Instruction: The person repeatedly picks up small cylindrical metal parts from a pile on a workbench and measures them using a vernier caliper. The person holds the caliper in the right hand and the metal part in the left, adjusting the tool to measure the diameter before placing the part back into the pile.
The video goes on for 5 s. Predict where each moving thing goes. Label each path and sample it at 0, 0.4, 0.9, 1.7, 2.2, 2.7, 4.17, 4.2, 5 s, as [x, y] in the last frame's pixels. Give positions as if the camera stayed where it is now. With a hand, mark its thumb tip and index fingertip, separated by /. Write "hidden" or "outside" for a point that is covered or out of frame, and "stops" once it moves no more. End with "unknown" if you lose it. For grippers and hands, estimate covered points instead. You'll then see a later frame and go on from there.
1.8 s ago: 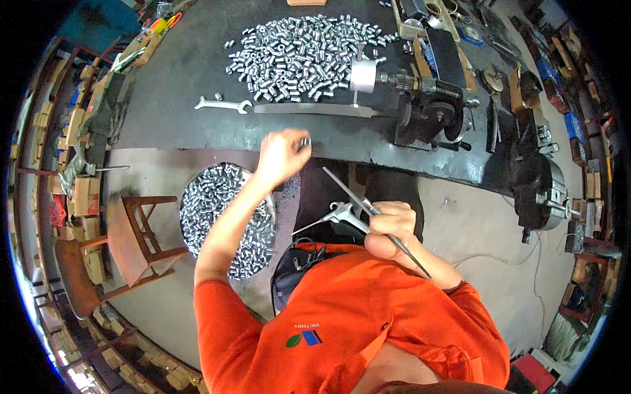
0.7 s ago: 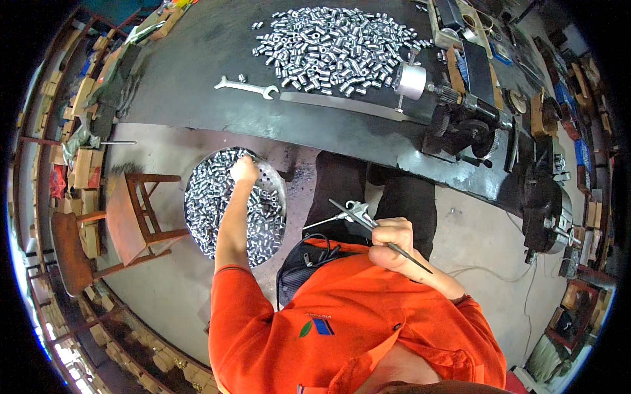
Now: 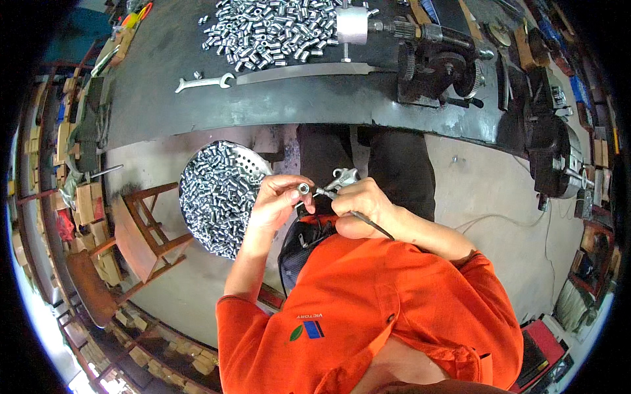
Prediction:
thin metal hand file: [355, 212] [349, 211] [363, 207] [368, 208] [378, 202] [365, 203] [355, 210] [356, 210] [379, 214]
small cylindrical metal part: [304, 188] [309, 192] [314, 180] [320, 168] hidden hidden hidden hidden hidden
small cylindrical metal part: hidden hidden hidden hidden hidden hidden [322, 189] [323, 190] [307, 173]
left hand: [296, 194]/[309, 184] [319, 200]/[322, 190] [317, 183]/[320, 178] [316, 172]/[320, 159] [281, 28]/[275, 13] [234, 169]/[231, 159] [325, 197]/[330, 188] [325, 197]/[330, 187] [306, 178]/[307, 168]
right hand: [341, 221]/[355, 215] [344, 226]/[352, 219] [353, 220]/[367, 212] [352, 215]/[370, 209] [366, 221]/[389, 214] [360, 217]/[377, 212] [346, 224]/[359, 217] [347, 223]/[360, 216] [367, 230]/[387, 222]

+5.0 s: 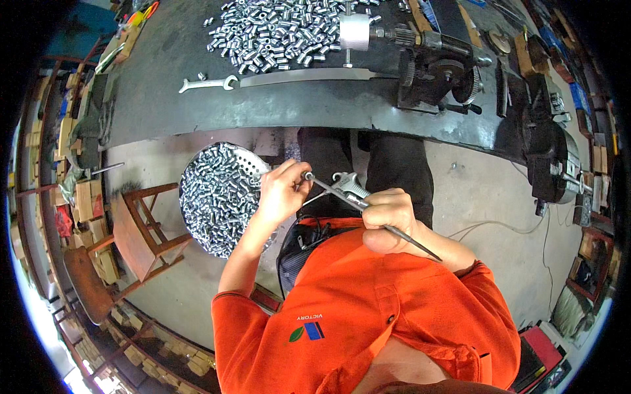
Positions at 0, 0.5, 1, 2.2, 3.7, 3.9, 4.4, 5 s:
thin metal hand file: [378, 217] [372, 209] [381, 204] [368, 204] [372, 207] [376, 215] [369, 207] [379, 208]
small cylindrical metal part: [308, 176] [326, 174] hidden hidden hidden hidden hidden hidden
small cylindrical metal part: hidden hidden hidden hidden [300, 178] [298, 177] [320, 174] hidden
left hand: [306, 181]/[308, 171] [324, 179]/[329, 167] [293, 30]/[284, 18] [246, 169]/[241, 165] [305, 184]/[307, 174] [297, 183]/[299, 173] [316, 178]/[318, 167] [245, 64]/[238, 51]
right hand: [366, 233]/[385, 225] [354, 215]/[372, 209] [369, 217]/[391, 215] [362, 215]/[375, 213] [360, 221]/[379, 213] [365, 232]/[386, 222] [351, 217]/[371, 208] [367, 223]/[389, 219]

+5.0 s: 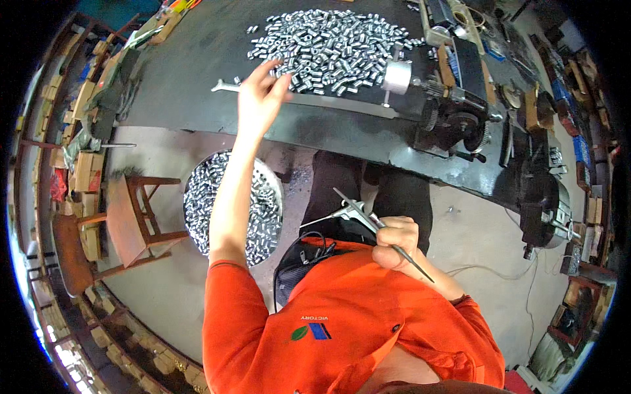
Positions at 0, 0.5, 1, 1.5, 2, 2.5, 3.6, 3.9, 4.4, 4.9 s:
thin metal hand file: [385, 234] [376, 231] [369, 234] [361, 238] [374, 231] [384, 236] [377, 231] [374, 233] [364, 231] [359, 233]
small cylindrical metal part: hidden hidden hidden [328, 211] [327, 203] [322, 199] hidden hidden hidden hidden
small cylindrical metal part: hidden hidden hidden hidden hidden hidden hidden hidden [290, 192] [329, 210]
left hand: [285, 81]/[280, 67] [258, 189]/[253, 183] [272, 188]/[276, 187] [321, 201]/[333, 210] [330, 208]/[333, 201] [323, 204]/[325, 195] [251, 174]/[248, 171] [263, 186]/[255, 186] [290, 197]/[293, 187] [326, 218]/[332, 206]
right hand: [372, 247]/[393, 245] [369, 243]/[386, 242] [358, 244]/[376, 241] [352, 246]/[364, 242] [362, 242]/[378, 237] [367, 246]/[386, 239] [368, 241]/[385, 239] [365, 242]/[381, 239] [354, 241]/[369, 237] [348, 241]/[361, 236]

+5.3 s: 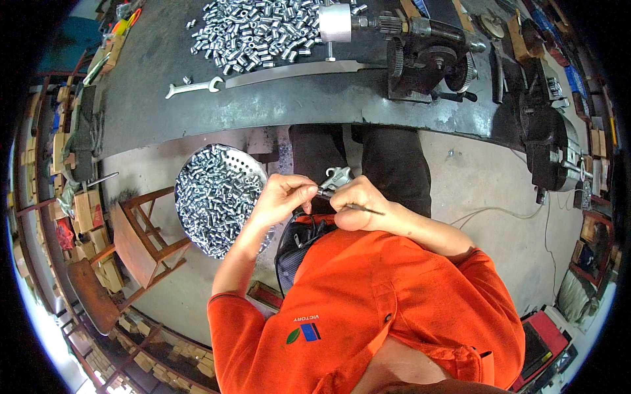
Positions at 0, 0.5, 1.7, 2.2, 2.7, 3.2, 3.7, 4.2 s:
thin metal hand file: [352, 205] [372, 197] [377, 192] [369, 203] [365, 203] [362, 204] [361, 200] [358, 206]
small cylindrical metal part: [319, 192] [306, 172] [294, 45] hidden hidden hidden hidden hidden
left hand: [315, 193]/[318, 192] [310, 181]/[311, 168] [296, 51]/[289, 39] [205, 139]/[202, 133] [239, 171]/[235, 171] [241, 178]/[238, 177] [242, 182]/[238, 182] [289, 177]/[304, 176]
right hand: [342, 216]/[354, 210] [358, 212]/[377, 204] [364, 211]/[389, 204] [355, 218]/[380, 211] [357, 217]/[376, 213] [355, 213]/[370, 213] [355, 209]/[371, 208] [342, 215]/[358, 210]

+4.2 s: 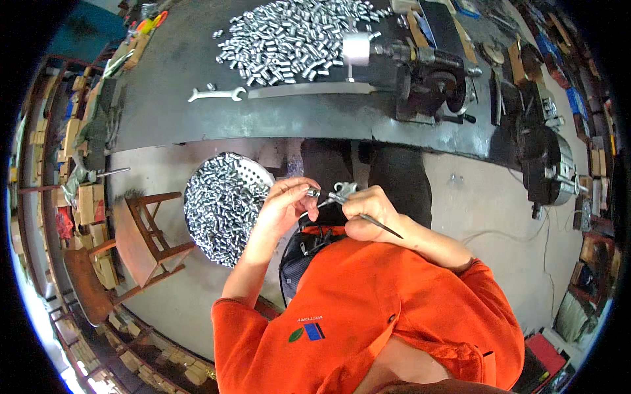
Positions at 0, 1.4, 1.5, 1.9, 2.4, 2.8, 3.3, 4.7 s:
thin metal hand file: [364, 216] [363, 213] [363, 211] [379, 201] [365, 213] [365, 215] [354, 213] [368, 206]
small cylindrical metal part: [313, 192] [319, 184] [324, 180] hidden hidden hidden hidden hidden
left hand: [302, 185]/[316, 186] [318, 192]/[319, 180] [321, 186]/[323, 173] [306, 44]/[300, 28] [241, 178]/[240, 175] [256, 187]/[254, 183] [303, 193]/[308, 181] [315, 186]/[318, 174]
right hand: [349, 223]/[364, 219] [349, 220]/[366, 214] [349, 218]/[366, 211] [367, 214]/[389, 211] [360, 226]/[378, 220] [359, 228]/[375, 223] [345, 224]/[359, 218] [350, 218]/[369, 209]

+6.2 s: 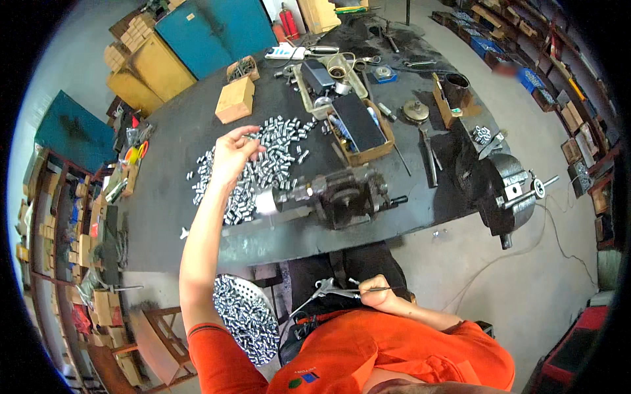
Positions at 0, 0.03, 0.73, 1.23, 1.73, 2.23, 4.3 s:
cream charging cable: [347, 61] [347, 61] [347, 50] [346, 50] [359, 49] [345, 43] [336, 44]
left hand: [257, 143]/[259, 131] [263, 137]/[264, 124] [312, 80]/[305, 84] [313, 79]/[302, 76] [315, 81]/[304, 70] [320, 83]/[309, 70] [322, 85]/[313, 70]
right hand: [363, 294]/[372, 298] [364, 292]/[372, 297] [370, 266]/[371, 267] [369, 254]/[370, 255] [371, 259]/[371, 259] [371, 262]/[371, 262] [373, 267]/[373, 267]

